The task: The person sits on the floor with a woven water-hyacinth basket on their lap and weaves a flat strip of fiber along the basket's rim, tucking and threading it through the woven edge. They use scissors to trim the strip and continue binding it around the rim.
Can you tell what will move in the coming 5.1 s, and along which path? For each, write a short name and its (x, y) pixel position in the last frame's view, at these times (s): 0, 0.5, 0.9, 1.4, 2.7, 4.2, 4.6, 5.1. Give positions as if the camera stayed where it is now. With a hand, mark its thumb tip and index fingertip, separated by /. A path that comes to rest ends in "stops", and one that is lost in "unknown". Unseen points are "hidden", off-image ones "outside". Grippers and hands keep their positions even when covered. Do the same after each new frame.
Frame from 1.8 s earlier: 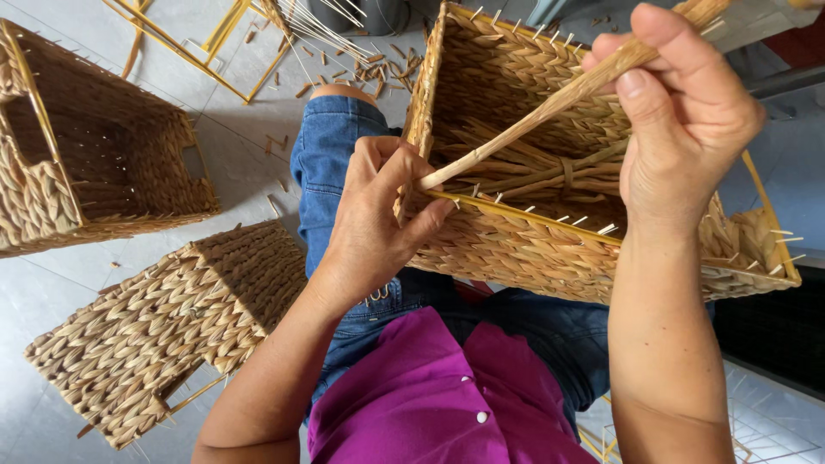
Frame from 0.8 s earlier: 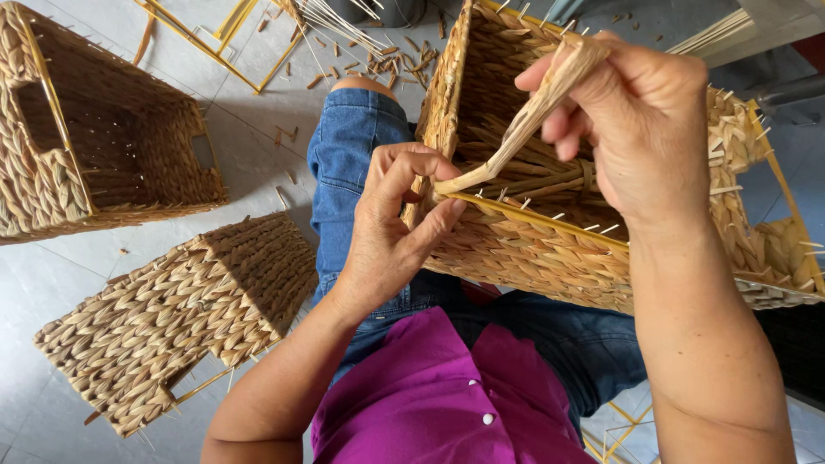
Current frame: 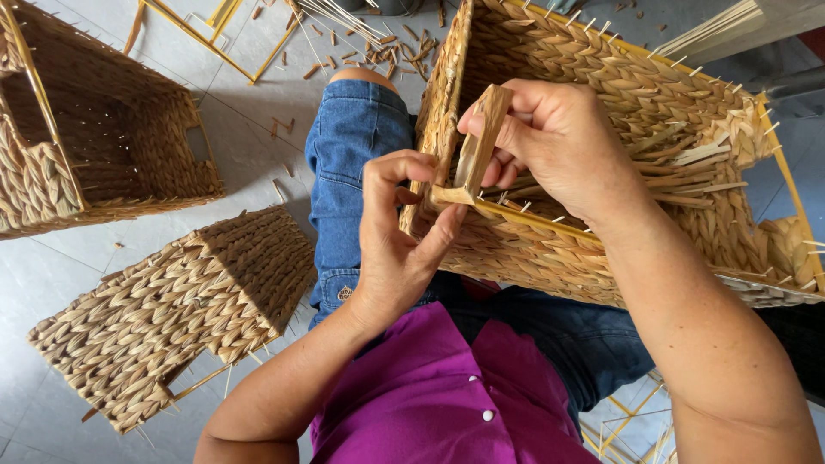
flat water-hyacinth strip: (490, 106) (501, 98) (486, 125) (487, 148) (613, 233) (496, 96) (495, 103) (497, 109)
left hand: (460, 207)/(424, 174) (451, 207)/(446, 195) (447, 212)/(435, 215) (433, 186)/(431, 176) (450, 207)/(453, 179) (456, 203)/(446, 167) (454, 208)/(445, 167) (465, 178)/(457, 172)
right hand: (477, 114)/(468, 129) (486, 105)/(478, 120) (485, 126)/(471, 122) (451, 215)/(450, 199) (512, 256)/(508, 249) (492, 83)/(471, 101) (490, 95)/(475, 117) (525, 154)/(538, 111)

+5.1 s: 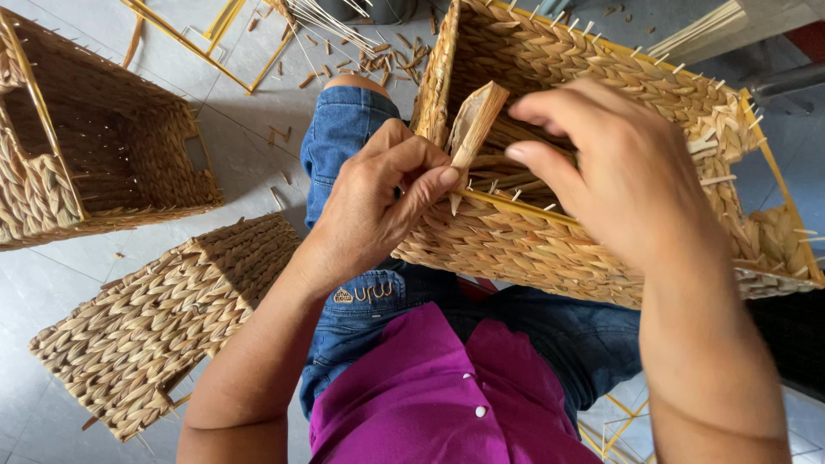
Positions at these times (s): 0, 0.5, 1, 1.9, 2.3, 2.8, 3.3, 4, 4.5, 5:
flat water-hyacinth strip: (483, 111) (432, 266) (473, 290) (500, 59) (544, 57) (569, 51) (591, 75) (590, 81) (599, 92) (630, 166)
left hand: (454, 179)/(446, 173) (447, 174)/(435, 170) (445, 189)/(456, 166) (455, 181)/(452, 178) (467, 137)/(468, 113) (546, 16)/(523, 47) outside (433, 130)/(422, 134) (451, 175)/(446, 175) (455, 151)/(443, 154)
right hand: (511, 154)/(522, 112) (423, 381)/(418, 365) (463, 276)/(460, 262) outside/(513, 15) (582, 18)/outside (625, 26)/(620, 28) (667, 29)/(656, 32) (661, 35)/(649, 45) (660, 57)/(649, 55) (697, 135)/(678, 141)

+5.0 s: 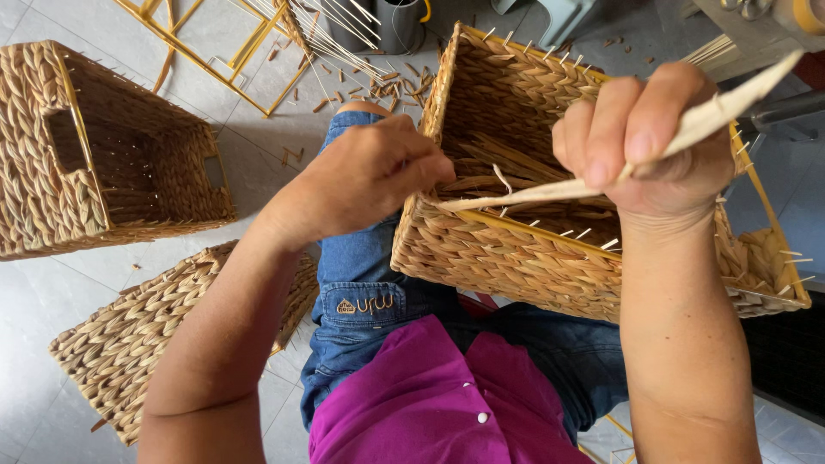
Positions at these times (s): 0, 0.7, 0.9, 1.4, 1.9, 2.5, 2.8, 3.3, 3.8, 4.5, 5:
woven basket with yellow wire rim: (586, 183) (590, 180) (589, 179) (586, 176) (589, 176) (590, 176) (602, 173) (592, 174) (587, 173) (593, 178) (595, 174)
flat water-hyacinth strip: (606, 183) (612, 179) (608, 189) (541, 105) (515, 67) (500, 111) (511, 116) (494, 129) (492, 138) (472, 298) (568, 286)
thin fiber sliver: hidden (506, 72) (483, 36) hidden hidden hidden hidden hidden hidden hidden hidden
left hand: (450, 170)/(441, 172) (469, 148)/(462, 154) (434, 98)/(442, 110) (445, 240)/(442, 188) (440, 182)/(450, 188) (455, 192)/(448, 189) (467, 219)/(457, 193) (455, 225)/(446, 193) (454, 190)/(453, 190) (458, 180)/(440, 187) (452, 206)/(457, 185)
right hand: (664, 155)/(648, 160) (670, 165)/(651, 160) (667, 162)/(645, 158) (619, 16)/(613, 28) (558, 20)/(547, 26) (489, 148)/(488, 148) (493, 149)/(489, 148) (485, 159)/(478, 156) (516, 173)/(524, 150) (473, 373)/(470, 362) (529, 268)/(529, 257)

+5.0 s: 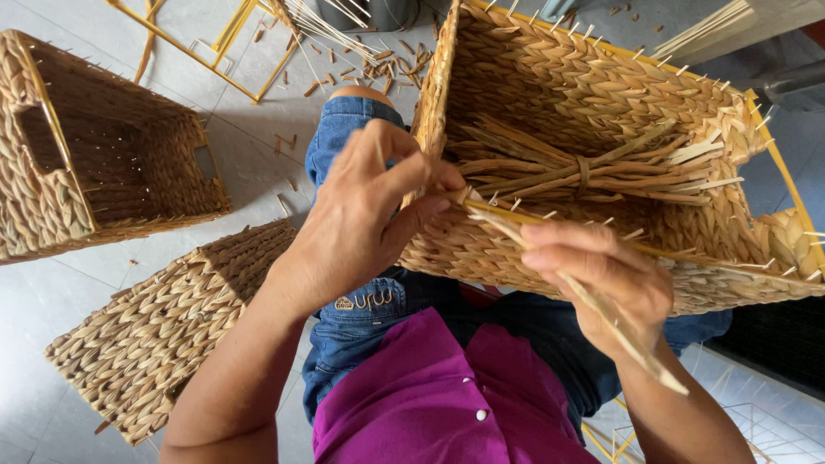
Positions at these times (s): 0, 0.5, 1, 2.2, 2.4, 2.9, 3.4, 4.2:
flat water-hyacinth strip: (574, 284) (553, 312) (519, 97) (485, 144) (482, 161) (475, 172) (448, 282) (519, 298)
left hand: (449, 202)/(454, 178) (450, 222)/(468, 200) (475, 217)/(467, 189) (462, 218)/(447, 179) (469, 229)/(466, 184) (477, 196)/(462, 186) (470, 191)/(459, 186) (477, 225)/(489, 198)
right hand: (531, 263)/(532, 252) (501, 266)/(499, 243) (533, 56)/(526, 23) (477, 135)/(470, 134) (475, 162)/(461, 141) (463, 255)/(471, 250) (463, 264)/(452, 253) (486, 273)/(491, 258)

